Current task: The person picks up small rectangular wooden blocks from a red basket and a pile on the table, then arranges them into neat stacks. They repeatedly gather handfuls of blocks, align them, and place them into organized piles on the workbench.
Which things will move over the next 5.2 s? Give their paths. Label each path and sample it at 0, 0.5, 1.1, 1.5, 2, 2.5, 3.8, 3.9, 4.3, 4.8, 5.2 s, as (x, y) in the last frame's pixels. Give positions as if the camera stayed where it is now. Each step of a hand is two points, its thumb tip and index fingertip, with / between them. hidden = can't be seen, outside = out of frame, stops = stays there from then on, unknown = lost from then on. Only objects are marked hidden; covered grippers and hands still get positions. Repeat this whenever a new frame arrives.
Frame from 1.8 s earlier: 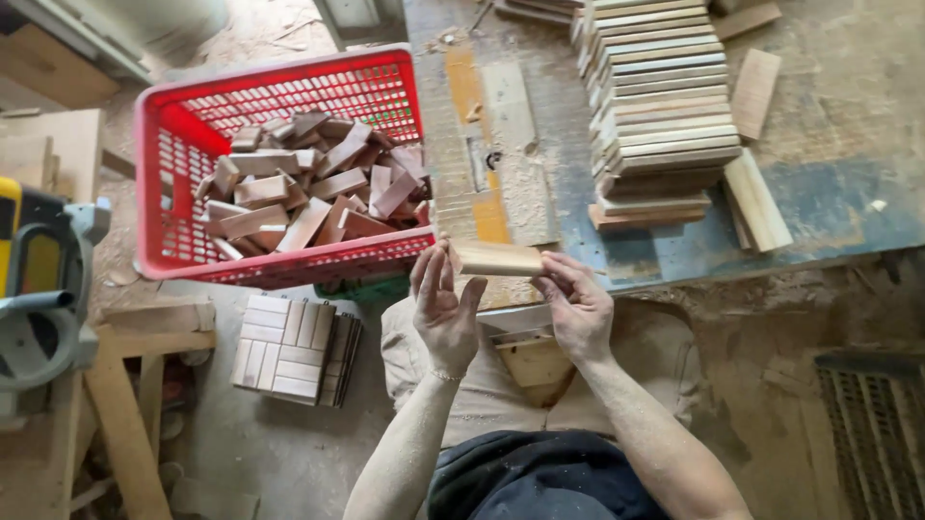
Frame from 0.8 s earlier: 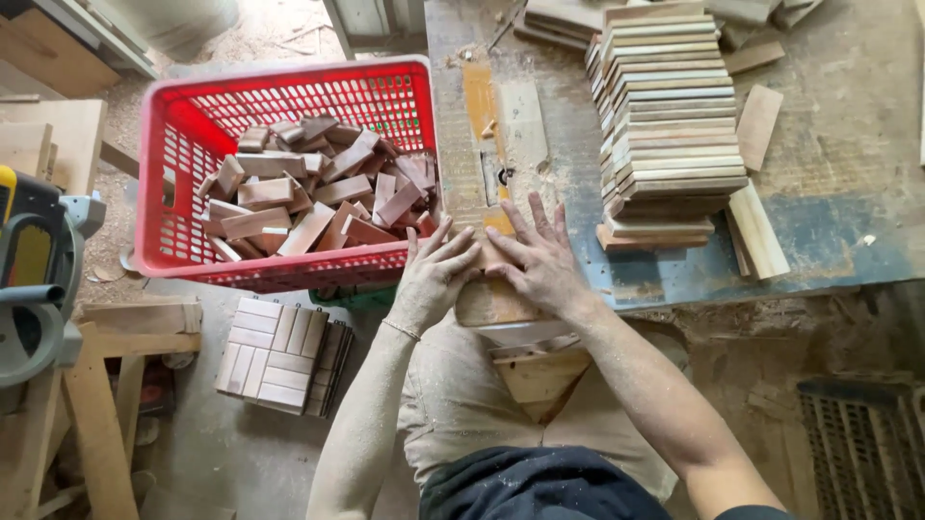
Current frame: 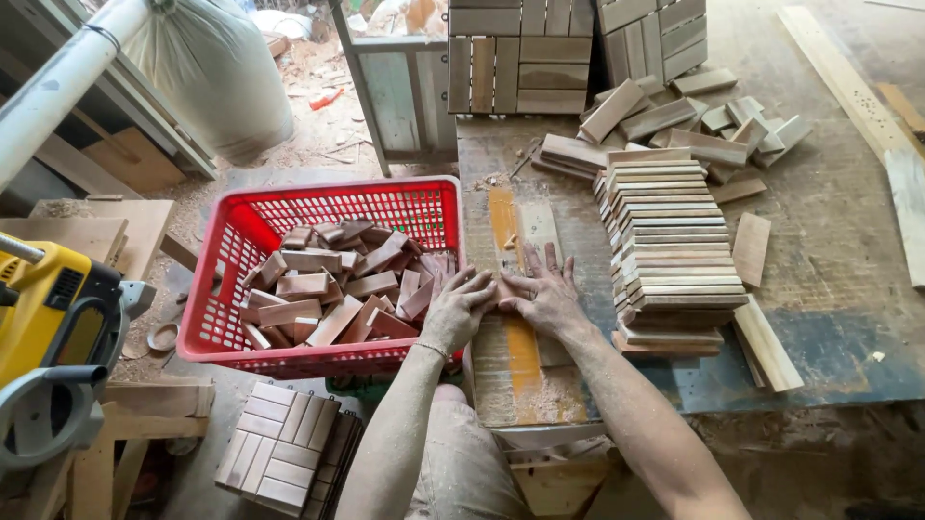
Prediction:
light brown wooden block: (499, 289) (497, 262) (497, 224) (284, 286) (286, 316) stops
tan wooden block: hidden hidden hidden (714, 298) (762, 331) stops
brown wooden block: hidden hidden hidden hidden (678, 339) (619, 349) (510, 341) (509, 351) (499, 352) (501, 299) (499, 283)
left hand: (494, 305)/(495, 284) (490, 273)/(494, 256) (480, 230)/(482, 215) (390, 252)/(364, 234) (655, 370)/(643, 323) (585, 367)/(584, 346) (510, 368)/(504, 335) (513, 374)/(512, 341) (507, 381)/(488, 326) (499, 317)/(496, 289) (498, 300)/(496, 272)
right hand: (498, 302)/(499, 271) (496, 269)/(495, 239) (501, 229)/(503, 220) (631, 303)/(634, 292) (762, 360)/(766, 337) (662, 365)/(677, 335) (520, 358)/(518, 328) (515, 356)/(513, 323) (505, 372)/(511, 331) (503, 312)/(505, 285) (501, 295)/(503, 268)

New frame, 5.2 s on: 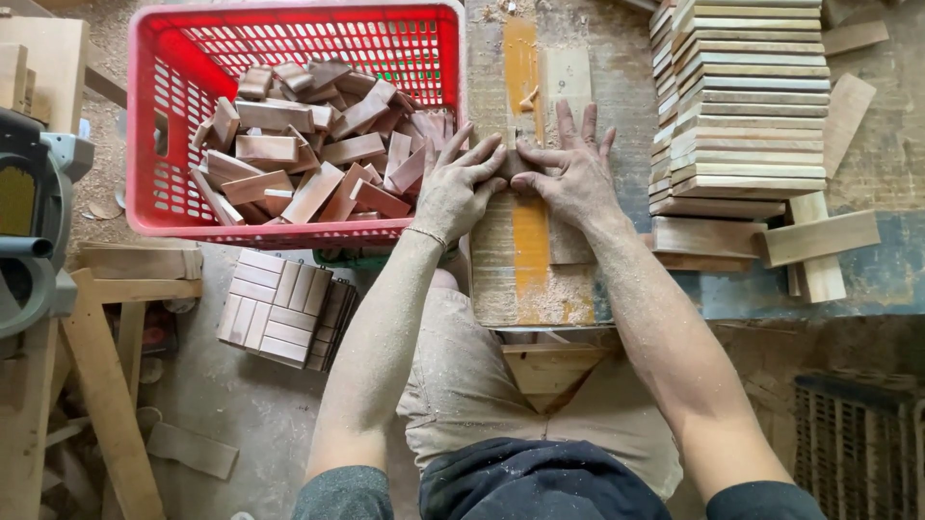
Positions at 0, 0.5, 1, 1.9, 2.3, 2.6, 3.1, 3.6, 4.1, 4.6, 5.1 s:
tan wooden block: (821, 237) (821, 237) (821, 237) (821, 237) (821, 237) (788, 233) (788, 228) (669, 236) (487, 250) (507, 226) (510, 168)
brown wooden block: (510, 163) (510, 148) (507, 92) (439, 146) (309, 141) (339, 160) stops
left hand: (507, 185)/(507, 150) (501, 163)/(507, 130) (499, 104)/(498, 68) (409, 168)/(417, 165) (338, 178)/(306, 175) (582, 254)/(580, 226) (747, 307)/(762, 247) (661, 286)/(655, 244) (466, 250)/(443, 237) (508, 249)/(507, 221) (507, 187)/(509, 154)
right hand: (513, 182)/(518, 146) (511, 157)/(517, 128) (506, 93)/(513, 63) (475, 129)/(479, 98) (560, 204)/(558, 154) (818, 230)/(835, 210) (849, 266)/(889, 221) (730, 285)/(791, 252) (526, 272)/(539, 230) (513, 254)/(521, 207) (510, 191)/(516, 143)

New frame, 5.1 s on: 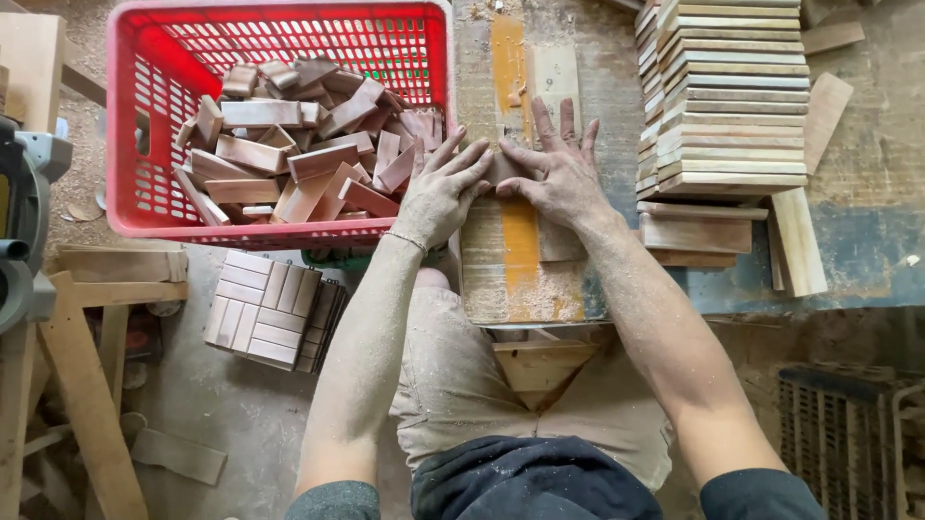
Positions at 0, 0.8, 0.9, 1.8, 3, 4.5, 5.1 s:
tan wooden block: (494, 168) (491, 97) (489, 86) (481, 251) (494, 164) (488, 99) (472, 116)
left hand: (491, 186)/(493, 153) (484, 111)/(491, 84) (485, 101)/(491, 76) (470, 243)/(431, 203) (494, 189)/(488, 143) (492, 124)/(485, 79) (463, 113)/(481, 123)
right hand: (494, 190)/(499, 143) (488, 114)/(495, 73) (488, 105)/(496, 62) (504, 274)/(508, 228) (497, 186)/(504, 141) (493, 115)/(499, 73) (521, 125)/(534, 61)

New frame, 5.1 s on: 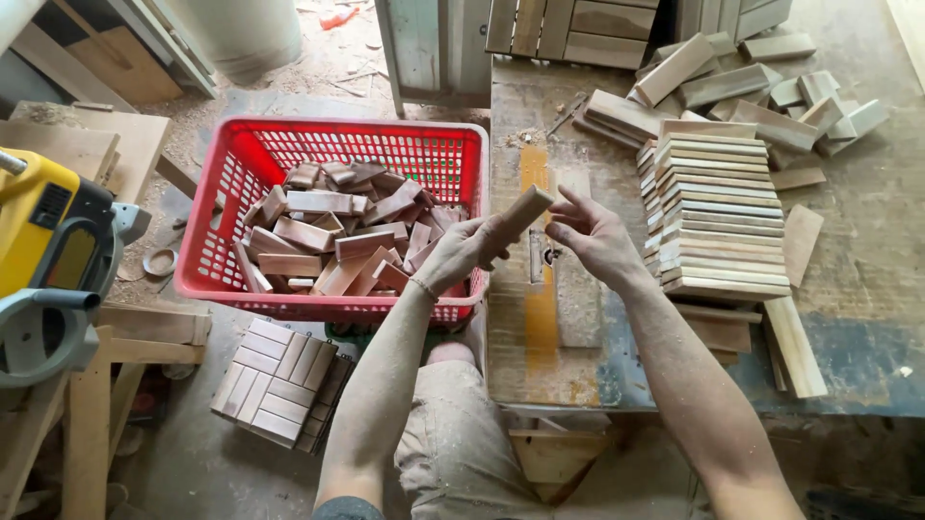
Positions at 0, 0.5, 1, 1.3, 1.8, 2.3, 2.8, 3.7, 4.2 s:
tan wooden block: (512, 222) (461, 261) hidden hidden hidden hidden hidden hidden hidden
pale wooden block: (795, 347) (795, 347) (795, 347) (784, 337) (783, 334) (508, 336) (522, 325) (527, 252) (529, 216)
left hand: (502, 219)/(515, 227) (464, 263)/(474, 248) (538, 282)/(524, 256) (711, 378)/(723, 356) (683, 350)/(668, 299) (481, 332)/(460, 298) (522, 348)/(518, 307) (522, 265)/(527, 251) (524, 227)/(527, 213)
right hand: (549, 231)/(561, 184) (580, 303)/(579, 257) (775, 348)/(799, 325) (763, 363)/(801, 343) (770, 364)/(832, 332) (538, 360)/(545, 321) (530, 346)/(537, 305) (532, 267)/(534, 234) (527, 229)/(533, 199)

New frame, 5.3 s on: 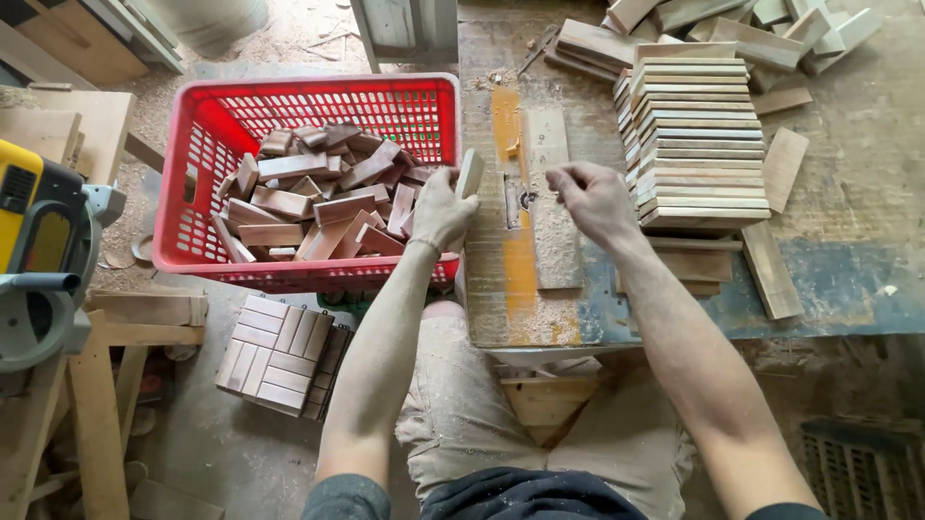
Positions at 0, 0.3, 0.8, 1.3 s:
pale wooden block: (468, 175) (488, 280) (500, 289) (498, 219)
left hand: (476, 199)/(465, 175) (485, 272)/(454, 262) (498, 293)/(474, 258) (485, 235)/(492, 217)
right hand: (542, 174)/(542, 182) (508, 314)/(518, 273) (515, 303)/(518, 273) (514, 230)/(510, 210)

